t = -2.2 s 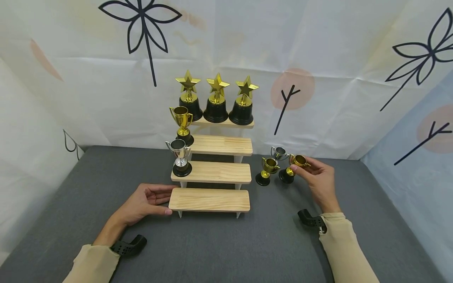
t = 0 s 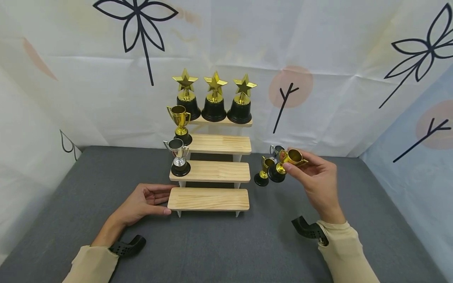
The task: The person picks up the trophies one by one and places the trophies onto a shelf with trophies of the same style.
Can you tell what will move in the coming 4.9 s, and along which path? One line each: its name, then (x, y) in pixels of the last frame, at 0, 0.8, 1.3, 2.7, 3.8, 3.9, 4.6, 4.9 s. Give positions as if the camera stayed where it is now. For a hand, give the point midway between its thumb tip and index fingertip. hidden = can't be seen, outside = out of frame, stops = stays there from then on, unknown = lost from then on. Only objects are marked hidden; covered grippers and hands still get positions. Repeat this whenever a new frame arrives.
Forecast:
small gold cup trophy: (285, 165) (274, 168) (265, 163) (226, 134) (215, 129) stops
right hand: (287, 159) (278, 162) (266, 155) (223, 125) (209, 119) stops

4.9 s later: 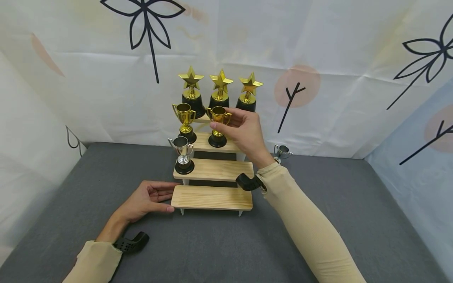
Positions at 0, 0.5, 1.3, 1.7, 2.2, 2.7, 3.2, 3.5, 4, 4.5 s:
right hand: (213, 117) (219, 119) (238, 130) (246, 136) (260, 148) (266, 152) (274, 153) (273, 154) (268, 158) (266, 161)

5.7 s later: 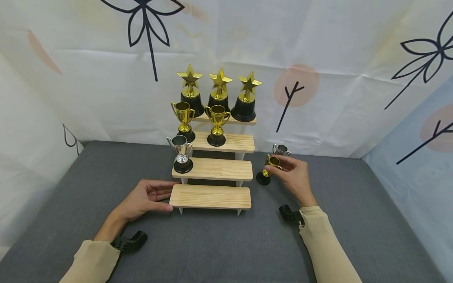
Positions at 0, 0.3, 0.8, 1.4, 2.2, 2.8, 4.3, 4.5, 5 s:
small gold cup trophy: (268, 171) (268, 170) (269, 165) (276, 158) (281, 155) (277, 156) (261, 140) (254, 135) (247, 132)
right hand: (269, 162) (269, 161) (271, 157) (280, 149) (286, 145) (282, 147) (265, 130) (257, 125) (249, 120)

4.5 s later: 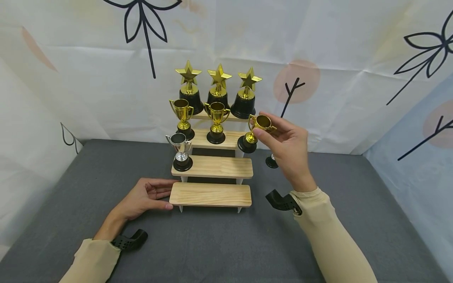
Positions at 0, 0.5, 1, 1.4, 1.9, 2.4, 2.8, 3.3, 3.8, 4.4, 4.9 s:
small gold cup trophy: (254, 133) (247, 130) (245, 128) stops
right hand: (257, 123) (248, 117) (244, 113) (243, 112) (244, 112) (249, 115) (254, 120) (262, 132) (268, 138) (286, 136) (290, 139)

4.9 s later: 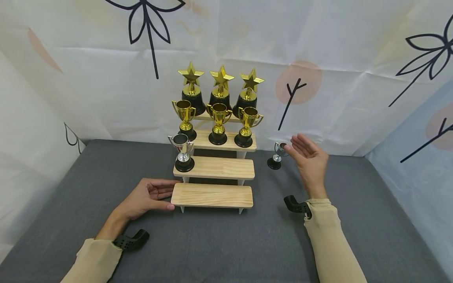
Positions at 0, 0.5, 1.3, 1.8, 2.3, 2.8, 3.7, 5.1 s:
small silver cup trophy: (278, 156) (278, 156) (278, 155) (279, 156) (279, 154) (281, 150) (279, 150) (241, 162)
right hand: (292, 140) (287, 146) (283, 148) (282, 148) (283, 146) (284, 142) (283, 142) (244, 154)

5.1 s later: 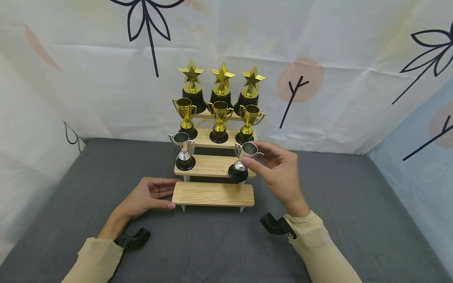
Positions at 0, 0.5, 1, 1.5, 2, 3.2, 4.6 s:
small silver cup trophy: (243, 161) (231, 155) (223, 154) stops
right hand: (245, 153) (232, 145) (221, 143) (218, 143) (217, 143) (253, 150) (298, 144)

